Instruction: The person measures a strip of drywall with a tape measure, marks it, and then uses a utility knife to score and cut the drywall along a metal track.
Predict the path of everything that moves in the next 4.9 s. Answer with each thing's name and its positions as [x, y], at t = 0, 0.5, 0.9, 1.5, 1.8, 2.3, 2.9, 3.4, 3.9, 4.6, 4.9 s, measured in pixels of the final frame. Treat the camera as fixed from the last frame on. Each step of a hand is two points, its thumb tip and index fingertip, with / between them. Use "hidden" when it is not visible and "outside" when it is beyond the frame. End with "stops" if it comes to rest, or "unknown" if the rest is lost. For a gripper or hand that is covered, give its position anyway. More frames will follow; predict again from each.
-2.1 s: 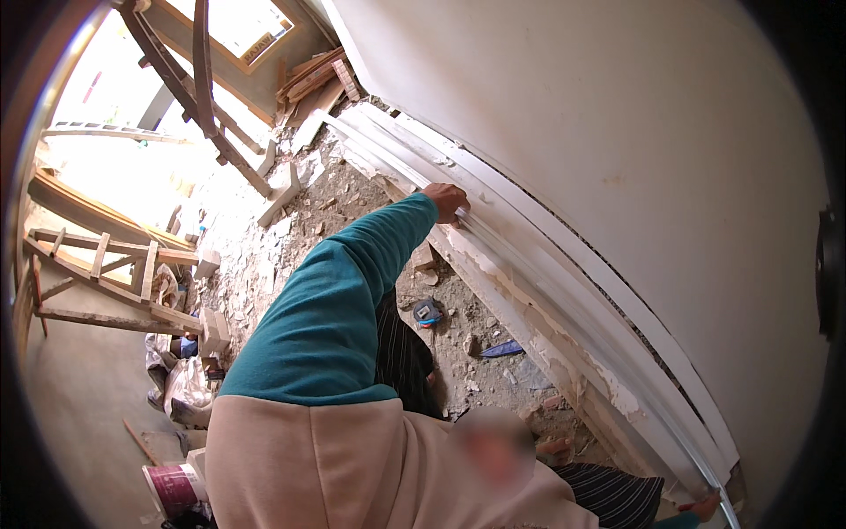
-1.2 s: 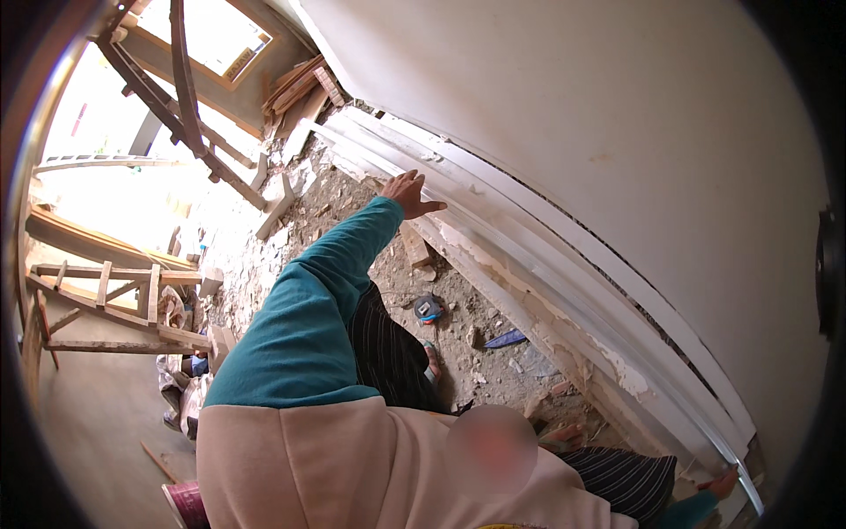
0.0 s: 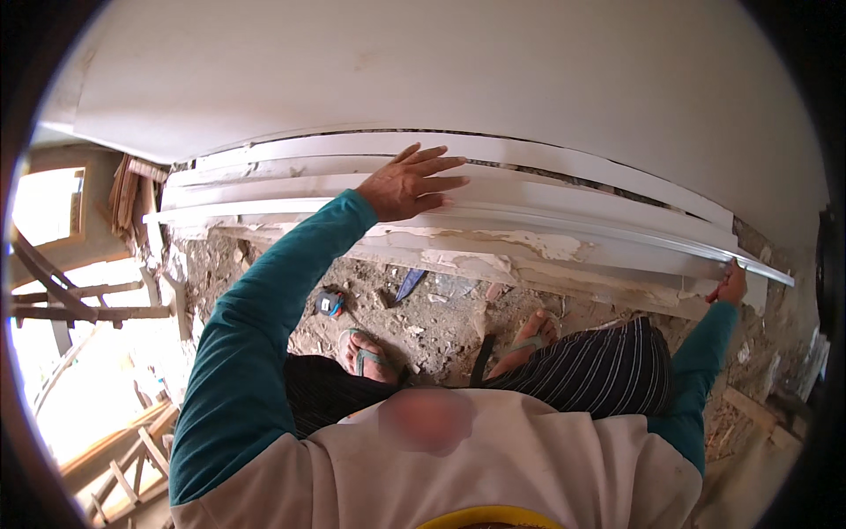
long metal track: [443, 210] [461, 213] [464, 211] [481, 223] stops
red utility knife: [714, 294] [714, 297] [715, 294] [566, 261] [519, 240] [503, 229] [573, 239] [641, 252] [683, 258] [749, 287] [727, 279]
left hand: [445, 206]/[464, 179] [489, 218]/[500, 187] [492, 219]/[504, 200] [495, 212]/[503, 200] [498, 211]/[505, 202] [496, 214]/[503, 202] [486, 215]/[496, 203] [480, 213]/[492, 200] [476, 211]/[489, 198] stops
right hand: [737, 256]/[732, 265] [734, 257]/[731, 262] [733, 259]/[728, 267] [582, 280]/[583, 266] [540, 261]/[539, 241] [533, 249]/[526, 227] [601, 263]/[591, 235] [662, 266]/[656, 248] [696, 273]/[692, 252] [741, 289]/[740, 295] [721, 271]/[714, 272]

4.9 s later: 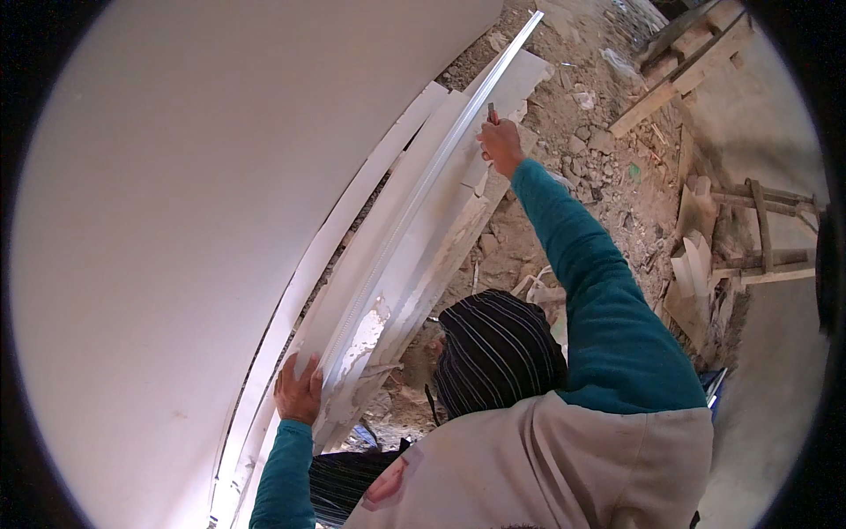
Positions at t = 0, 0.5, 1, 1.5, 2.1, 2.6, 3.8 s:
red utility knife: [493, 116] [485, 112] [483, 112] [470, 156] [383, 303] [495, 162] [442, 187]
right hand: [481, 122]/[480, 130] [468, 122]/[468, 128] [475, 116]/[475, 123] [452, 181]/[456, 178] [370, 315]/[375, 318] [491, 168]/[489, 177] [415, 220]/[422, 215]

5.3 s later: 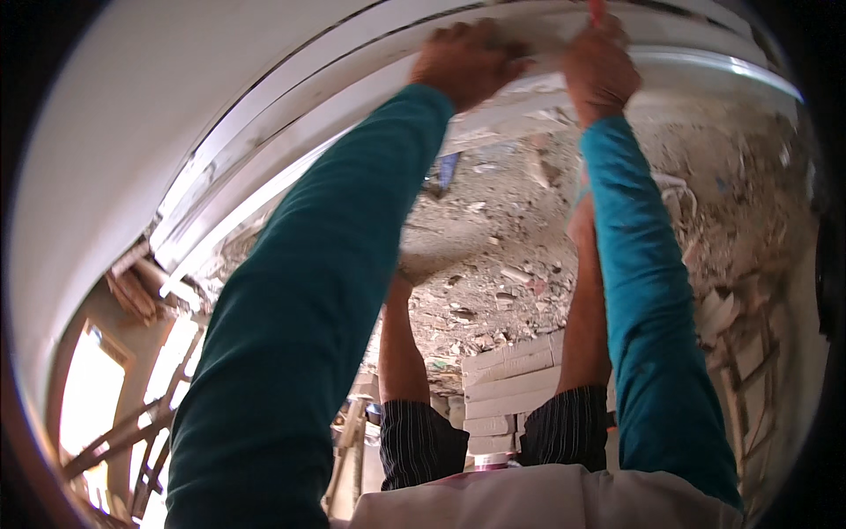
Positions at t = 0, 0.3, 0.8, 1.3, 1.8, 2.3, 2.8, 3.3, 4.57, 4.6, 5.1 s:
red utility knife: [598, 11] [602, 5] [616, 0] [434, 77] [324, 170] [376, 146] [560, 84] [638, 83] [338, 52] [339, 50] [209, 173]
left hand: [523, 69]/[519, 44] [426, 65]/[403, 31] [265, 135]/[263, 121] [274, 135]/[278, 127] [264, 141]/[272, 144] [280, 144]/[276, 126] [281, 144]/[276, 128] [289, 134]/[289, 128] [225, 232]/[254, 227] [223, 230]/[253, 223] [234, 202]/[258, 208]
right hand: [601, 33]/[617, 14] [591, 31]/[614, 17] [605, 23]/[628, 22] [439, 99]/[429, 68] [345, 171]/[341, 157] [412, 148]/[403, 129] [581, 93]/[591, 80] [644, 99]/[651, 81] [330, 71]/[355, 56] [330, 70]/[355, 54] [219, 187]/[213, 166]

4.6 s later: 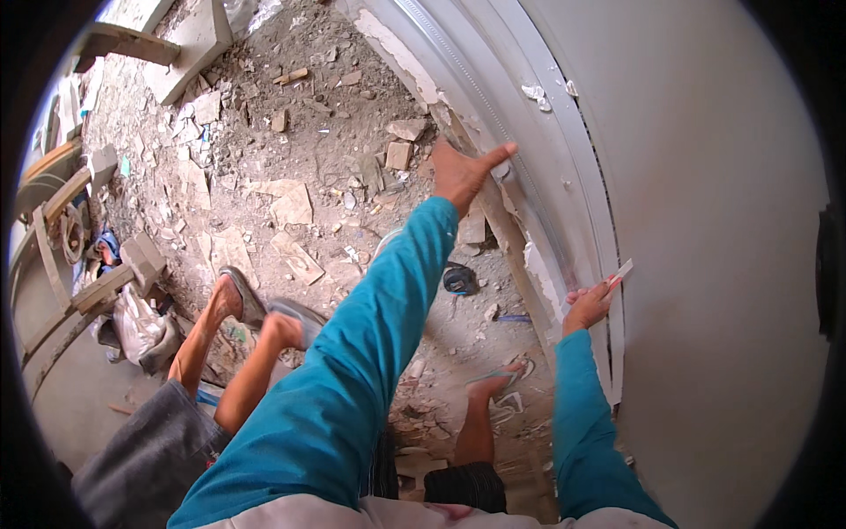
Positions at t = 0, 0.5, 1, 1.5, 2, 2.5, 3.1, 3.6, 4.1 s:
red utility knife: [615, 282] [589, 176] outside [404, 3] [478, 103] [568, 174] [568, 170] [483, 123] [490, 115]
left hand: [507, 145]/[449, 131] [524, 156]/[474, 146] [523, 158]/[488, 153] [523, 156]/[490, 151] [517, 166]/[486, 144] [519, 153]/[469, 149] [448, 38]/[442, 32] stops
right hand: [608, 280]/[603, 276] [575, 185]/[585, 167] [389, 5]/[414, 1] [415, 30]/[430, 20] [479, 132]/[501, 132] [552, 183]/[541, 195] [553, 180]/[544, 194] [479, 144]/[497, 145] [484, 137]/[498, 108]

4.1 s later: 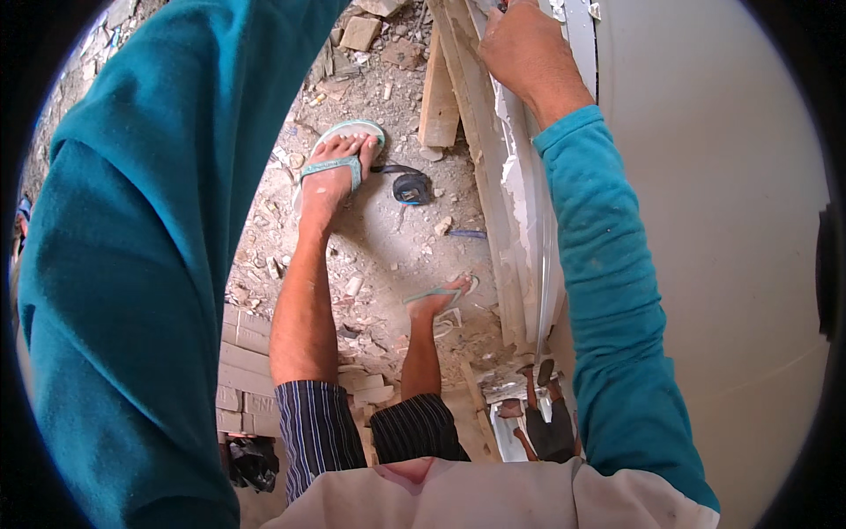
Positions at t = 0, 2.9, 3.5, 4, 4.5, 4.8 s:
long metal track: [545, 119] [545, 119] [612, 226] [608, 228] [605, 326] [605, 326]
red utility knife: [504, 4] [556, 308] [556, 262] [575, 229] [524, 254] [521, 250]
long drywall strip with torn edge: [521, 130] [521, 130] [521, 130] [521, 130] [535, 214] [534, 212]
left hand: outside outside outside outside [469, 150]/[541, 165] [487, 111]/[547, 143]
right hand: [490, 25]/[514, 0] [548, 307]/[556, 304] [551, 264]/[564, 261] [567, 236]/[574, 236] [511, 263]/[550, 248] [506, 264]/[546, 248]

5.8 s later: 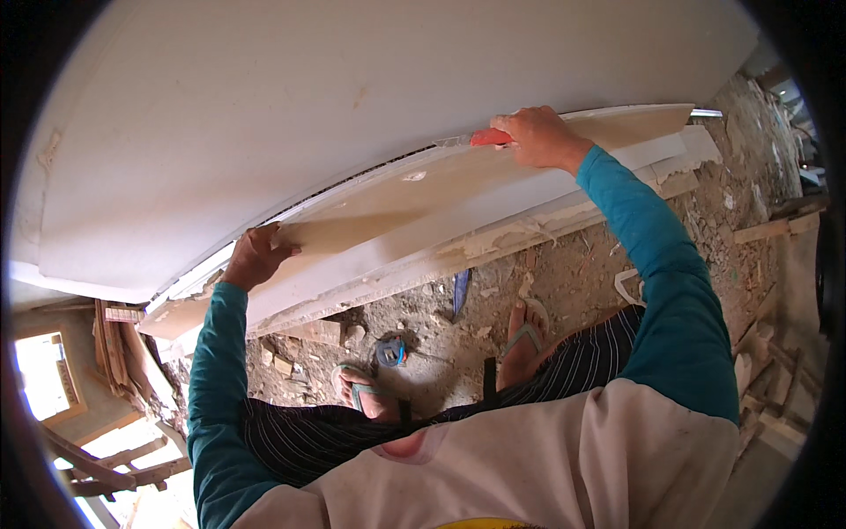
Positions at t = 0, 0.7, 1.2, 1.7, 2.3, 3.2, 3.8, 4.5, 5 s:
red utility knife: [486, 138] [475, 163] [475, 167] [474, 169] [476, 168] [485, 166] [512, 218] [529, 277] [538, 279]
long drywall strip with torn edge: [370, 201] [381, 230] [383, 233] [381, 234] [382, 236] [375, 241] [390, 263] [405, 289] [413, 285]
left hand: [296, 250]/[278, 229] [322, 264]/[312, 247] [320, 264]/[308, 251] [322, 266]/[312, 251] [324, 265]/[315, 251] [327, 263]/[318, 240] [333, 285]/[328, 275] [346, 328]/[351, 313] [338, 331]/[351, 300]
right hand: [508, 147]/[497, 132] [497, 187]/[483, 159] [501, 184]/[488, 165] [500, 182]/[489, 168] [501, 182]/[489, 167] [501, 179]/[497, 164] [530, 209]/[520, 196] [540, 257]/[536, 250] [547, 260]/[530, 245]

